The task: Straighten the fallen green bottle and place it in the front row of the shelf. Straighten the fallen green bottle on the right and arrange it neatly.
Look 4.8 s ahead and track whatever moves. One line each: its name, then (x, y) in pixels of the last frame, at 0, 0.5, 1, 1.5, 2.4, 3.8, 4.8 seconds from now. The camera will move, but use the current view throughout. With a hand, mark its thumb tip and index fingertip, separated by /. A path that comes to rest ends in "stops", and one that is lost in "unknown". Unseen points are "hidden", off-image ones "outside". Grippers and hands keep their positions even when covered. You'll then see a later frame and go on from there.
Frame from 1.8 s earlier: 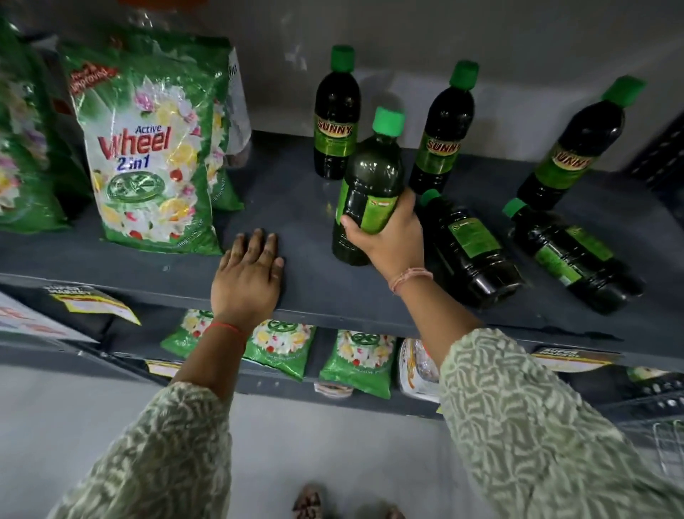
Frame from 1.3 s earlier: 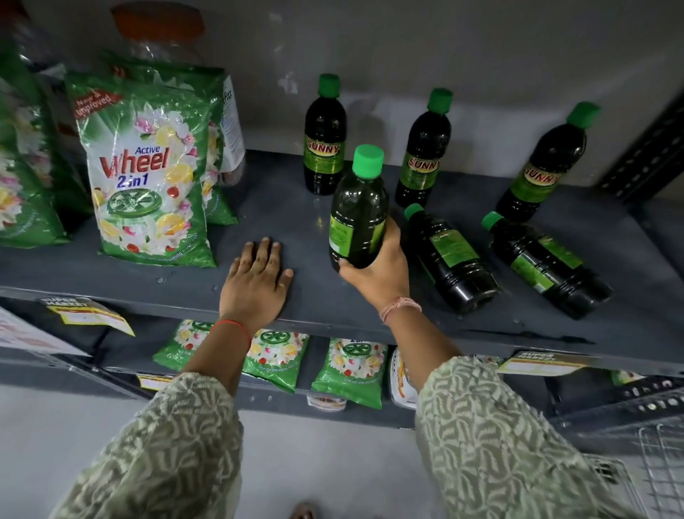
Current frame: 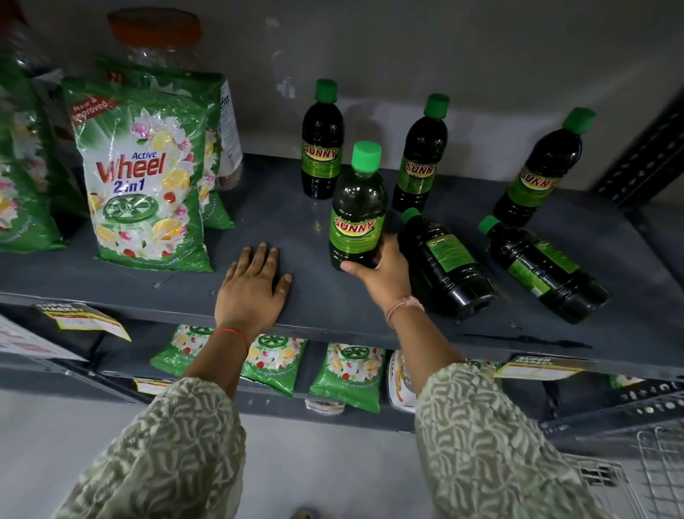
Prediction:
dark Sunny bottle with green cap: (358, 209) (372, 250) (371, 259) (369, 265) stops
dark Sunny bottle with green cap: (447, 263) (447, 263) (447, 263) (438, 262) (447, 230) (449, 265) (447, 275)
left hand: (285, 272)/(272, 243) (285, 273)/(272, 245) (285, 273)/(272, 245) (307, 274)/(299, 247) (307, 273)/(299, 246) (312, 279)/(300, 252) (317, 280)/(303, 253)
right hand: (341, 264)/(366, 238) (361, 312)/(383, 278) (362, 323)/(385, 282) (416, 264)/(445, 258) (415, 284)/(459, 251) (423, 329)/(447, 296) (500, 289)/(524, 266)

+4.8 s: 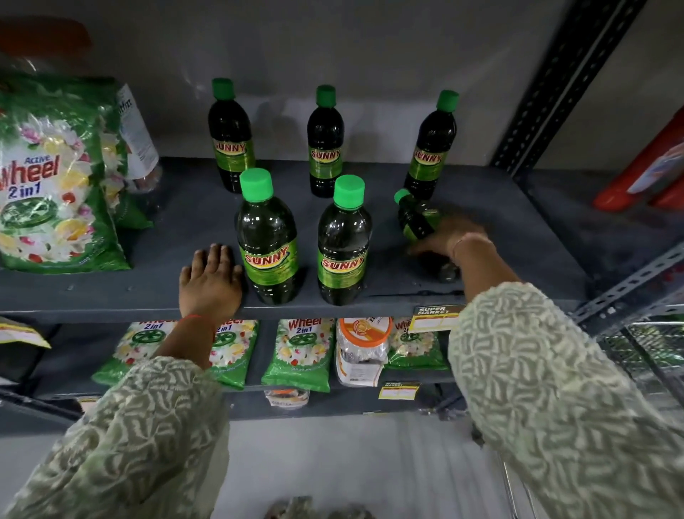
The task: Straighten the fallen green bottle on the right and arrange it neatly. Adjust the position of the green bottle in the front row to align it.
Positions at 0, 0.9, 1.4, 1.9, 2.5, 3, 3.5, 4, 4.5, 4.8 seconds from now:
dark Sunny bottle with green cap: (426, 234) (424, 209) (419, 209) (416, 211) (423, 246) (422, 246) (456, 246) (478, 247) (485, 250) (485, 250)
left hand: (236, 265)/(222, 243) (236, 266)/(223, 242) (236, 266)/(224, 242) (237, 266)/(223, 241) (236, 266)/(221, 244) (364, 324)/(311, 282) (355, 300)/(326, 276) (354, 298)/(326, 277) (326, 309)/(284, 290) (300, 292)/(242, 258)
right hand: (401, 253)/(425, 233) (401, 257)/(432, 236) (394, 261)/(429, 233) (386, 264)/(419, 241) (393, 298)/(425, 273) (393, 304)/(435, 259) (427, 301)/(456, 274) (446, 302)/(472, 278) (430, 317)/(476, 288) (322, 311)/(361, 257)

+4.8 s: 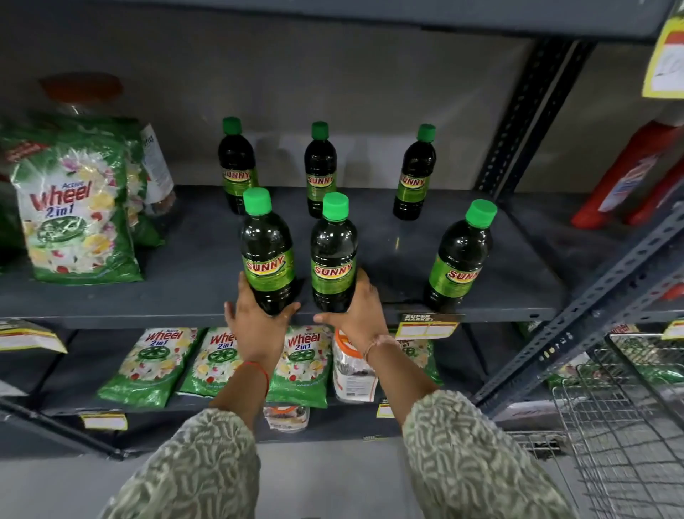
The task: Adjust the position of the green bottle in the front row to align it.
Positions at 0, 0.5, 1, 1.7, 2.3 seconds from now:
dark Sunny bottle with green cap: (267, 254) (224, 250) (196, 253) stops
left hand: (296, 300)/(244, 269) (252, 298)/(215, 276) (228, 303)/(190, 280) stops
right hand: (315, 317)/(351, 268) (318, 309)/(347, 278) stops

